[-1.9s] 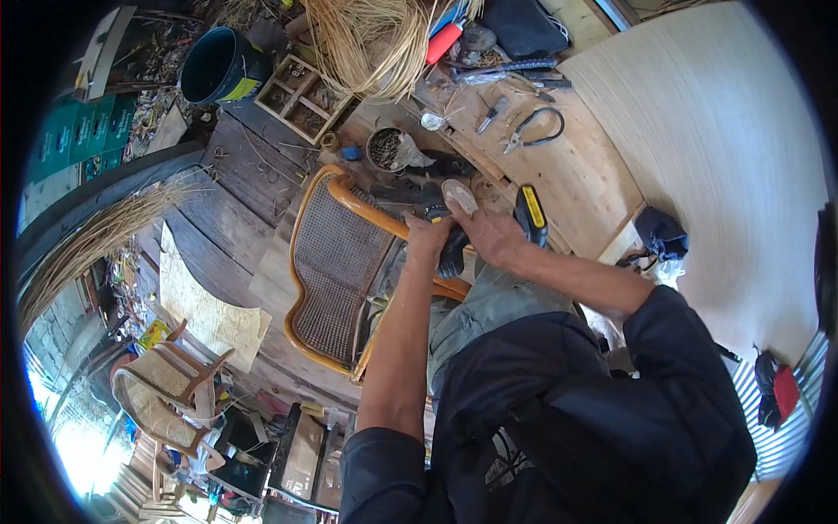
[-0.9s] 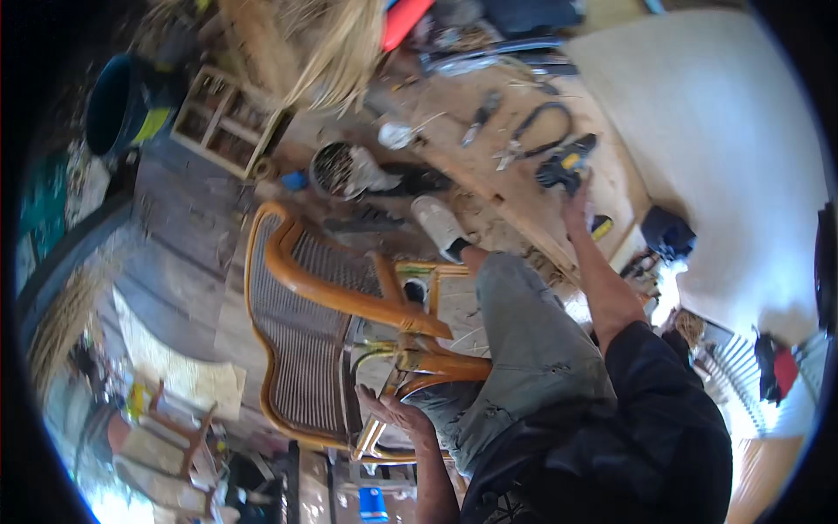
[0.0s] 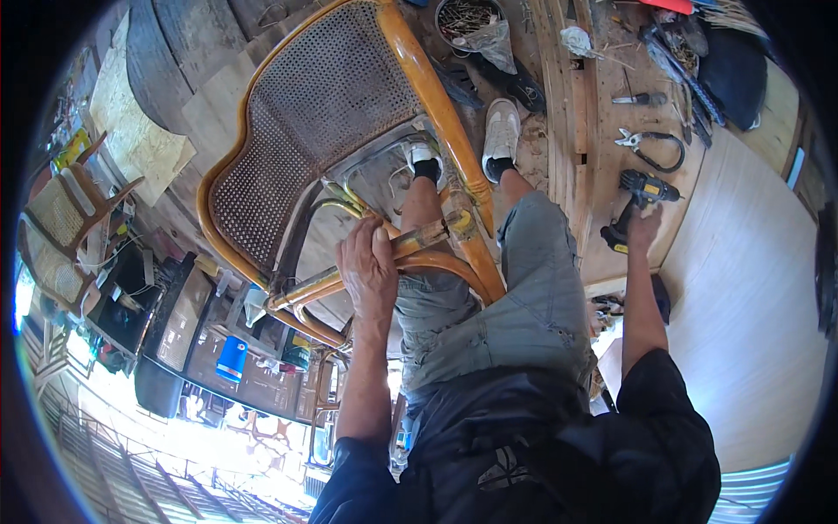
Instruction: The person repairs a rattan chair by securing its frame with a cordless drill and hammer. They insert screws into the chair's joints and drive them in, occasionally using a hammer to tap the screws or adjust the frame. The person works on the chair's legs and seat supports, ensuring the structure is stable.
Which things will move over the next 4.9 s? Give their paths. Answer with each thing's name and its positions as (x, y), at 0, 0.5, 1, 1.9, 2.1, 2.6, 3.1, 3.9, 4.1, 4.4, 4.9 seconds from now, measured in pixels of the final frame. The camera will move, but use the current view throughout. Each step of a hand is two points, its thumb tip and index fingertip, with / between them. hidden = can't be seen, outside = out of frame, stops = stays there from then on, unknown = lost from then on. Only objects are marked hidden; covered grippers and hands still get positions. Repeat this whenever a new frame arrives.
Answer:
rattan armchair with cane back: (343, 196) (377, 177) (377, 174) (366, 166) (358, 157) (357, 187) (354, 198) (357, 181) (346, 183) stops
left hand: (382, 228)/(378, 220) (400, 218)/(397, 243) (384, 225)/(384, 245) (384, 234)/(389, 252) (392, 232)/(398, 247) (364, 248)/(372, 265) (344, 252)/(351, 269) (397, 218)/(395, 238) (403, 216)/(400, 233) (400, 207)/(398, 222) (417, 183)/(411, 203)
right hand: (634, 205)/(657, 203) (490, 220)/(472, 213) (478, 227)/(466, 214) (470, 235)/(462, 221) (478, 230)/(467, 220) (454, 247)/(451, 232) (439, 252)/(441, 234) (483, 217)/(470, 212) (487, 214)/(472, 208) (485, 205)/(468, 206) (499, 197)/(504, 191)

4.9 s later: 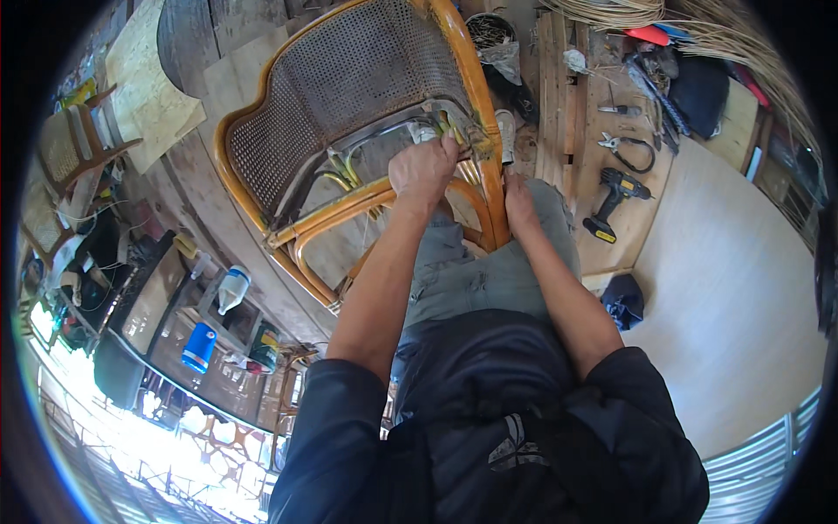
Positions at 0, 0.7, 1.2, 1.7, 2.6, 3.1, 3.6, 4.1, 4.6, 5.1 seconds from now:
rattan armchair with cane back: (367, 144) (367, 165) (372, 142) (388, 127) (366, 171) (366, 171) (370, 166) (368, 166) (368, 168) (364, 154)
small knife with dark handle: (621, 110) (621, 110) (621, 110) (621, 110) (586, 188) (520, 210) (513, 190) (510, 182) (504, 179) (500, 171)
left hand: (452, 134)/(438, 157) (460, 119)/(450, 133) (448, 129)/(435, 134) (424, 141)/(413, 157) (530, 197)/(519, 184) (541, 166)/(554, 172) (530, 150)/(530, 150) (521, 150)/(518, 151) (528, 140)/(547, 151) (488, 174)/(479, 176)
right hand: (507, 168)/(507, 170) (494, 180)/(503, 177) (498, 195)/(505, 186) (611, 140)/(612, 131) (589, 184)/(599, 169) (538, 190)/(547, 174) (529, 174)/(530, 160) (521, 170)/(523, 158) (525, 161)/(539, 161) (515, 151)/(512, 135)

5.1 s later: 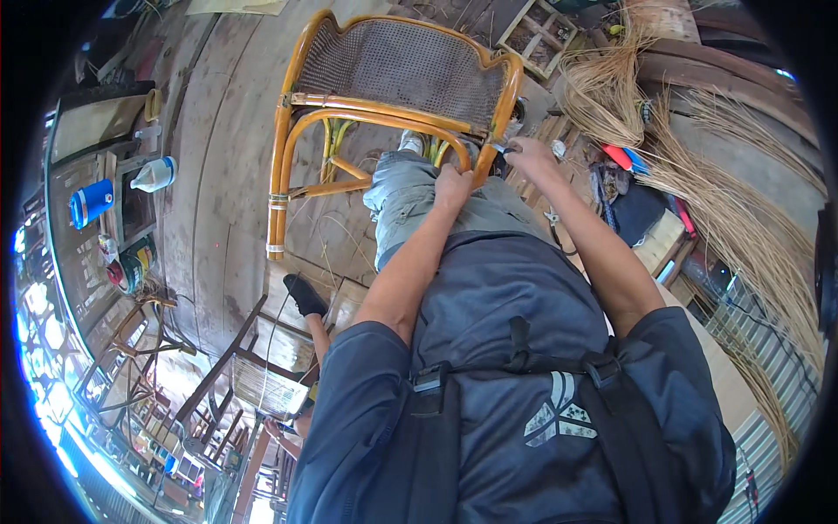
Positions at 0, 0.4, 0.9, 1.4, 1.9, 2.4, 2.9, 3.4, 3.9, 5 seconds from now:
small knife with dark handle: (505, 148) (506, 152) (516, 161) (520, 163) (517, 164) (518, 163) (514, 150) (500, 137) (497, 135) (506, 146)
left hand: (470, 173)/(459, 176) (471, 178)/(456, 169) (484, 170)/(472, 153) (486, 165)/(483, 159) (487, 161)/(478, 158) (481, 158)/(471, 162) (474, 175)/(448, 166) (493, 194)/(470, 186) stops
right hand: (510, 155)/(509, 149) (508, 158)/(509, 156) (500, 174)/(504, 168) (502, 179)/(504, 166) (500, 182)/(501, 164) (500, 180)/(502, 163) (505, 168)/(506, 159) (522, 168)/(517, 160) (523, 164)/(521, 160) (518, 164)/(513, 169)

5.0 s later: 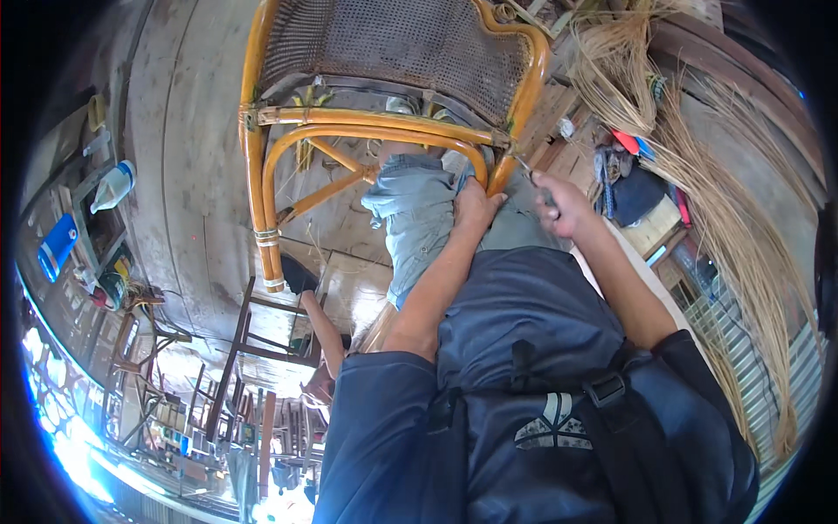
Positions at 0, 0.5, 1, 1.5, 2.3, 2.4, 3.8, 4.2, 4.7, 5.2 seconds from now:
rattan armchair with cane back: (380, 111) (387, 104) (383, 109) (382, 114) (381, 98) (382, 100) (370, 104) (365, 101) (366, 105) (368, 109)
small knife with dark handle: (538, 185) (534, 170) (533, 170) (537, 191) (529, 187) (532, 186) (538, 193) (518, 183) (513, 180) (519, 177)
left hand: (502, 199)/(474, 184) (506, 199)/(477, 186) (505, 201)/(476, 188) (504, 201)/(476, 187) (503, 196)/(476, 183) (503, 196)/(476, 183) (493, 194)/(461, 181) (487, 193)/(454, 182) (488, 195)/(457, 185) (491, 200)/(461, 191)
right hand: (537, 178)/(528, 177) (543, 185)/(538, 167) (545, 188)/(542, 175) (521, 185)/(518, 184) (527, 180)/(523, 181) (526, 180)/(522, 179) (538, 207)/(539, 195) (518, 200)/(524, 179) (508, 193)/(513, 188) (527, 201)/(531, 188)

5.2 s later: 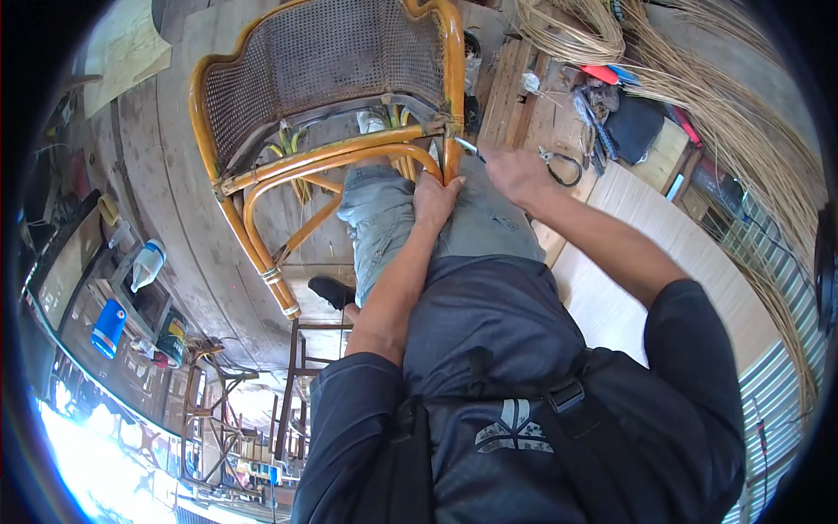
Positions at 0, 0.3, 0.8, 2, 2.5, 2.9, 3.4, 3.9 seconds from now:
rattan armchair with cane back: (334, 134) (334, 134) (315, 118) stops
small knife with dark handle: (474, 151) (478, 173) (544, 160) (574, 120) stops
hammer with dark wrapped handle: (597, 128) (597, 128) (597, 128) (597, 128) (597, 128) (590, 128) (546, 228) (519, 192)
small metal nail: hidden hidden hidden hidden (518, 150) (407, 144) (425, 136) (447, 148)
left hand: (463, 181)/(433, 181) (460, 183)/(434, 185) (431, 215)/(411, 206) (541, 165)/(553, 155) (525, 156)/(523, 157) (422, 143)/(417, 135) (436, 136)/(435, 130) (450, 145)/(454, 135)
right hand: (489, 172)/(492, 158) (472, 165)/(465, 172) (536, 164)/(542, 164) (538, 157)/(531, 164) (593, 140)/(596, 130) (595, 157)/(602, 153) (531, 204)/(531, 207) (511, 220)/(514, 210)

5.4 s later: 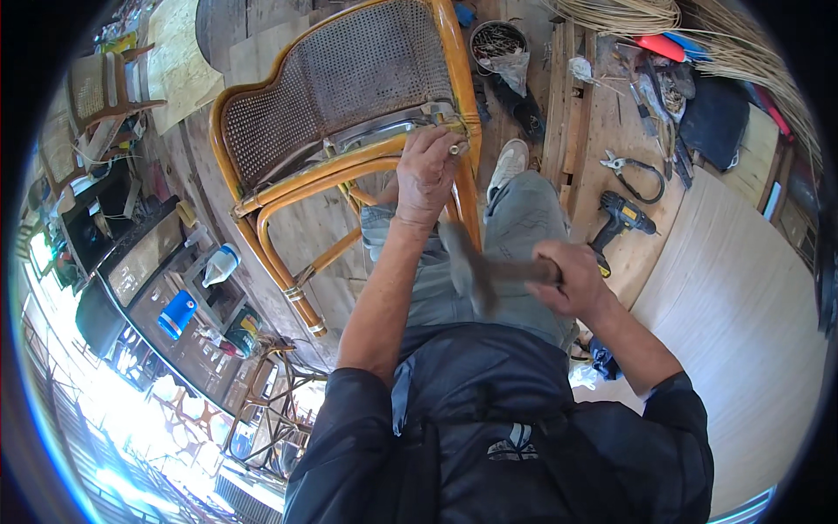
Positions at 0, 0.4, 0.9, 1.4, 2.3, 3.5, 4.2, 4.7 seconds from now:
black and yellow cordless drill: (618, 223) (618, 223) (618, 223) (618, 223) (617, 282) (477, 260) (462, 250) (468, 242)
hammer with dark wrapped handle: (511, 271) (505, 197) (650, 159) (670, 152) stops
small metal nail: (454, 148) (459, 162) (468, 187) hidden hidden hidden hidden hidden
left hand: (453, 151)/(458, 137) (454, 154)/(455, 139) (506, 171)/(505, 158) (630, 138)/(625, 145) (580, 245)/(568, 263) (454, 186)/(503, 222) (435, 181)/(499, 216) (446, 180)/(501, 221)
right hand: (529, 263)/(541, 245) (526, 240)/(541, 237) (644, 193)/(652, 194) (615, 231)/(636, 230) (589, 312)/(618, 289) (489, 293)/(502, 248) (489, 290)/(502, 249) (493, 276)/(510, 251)

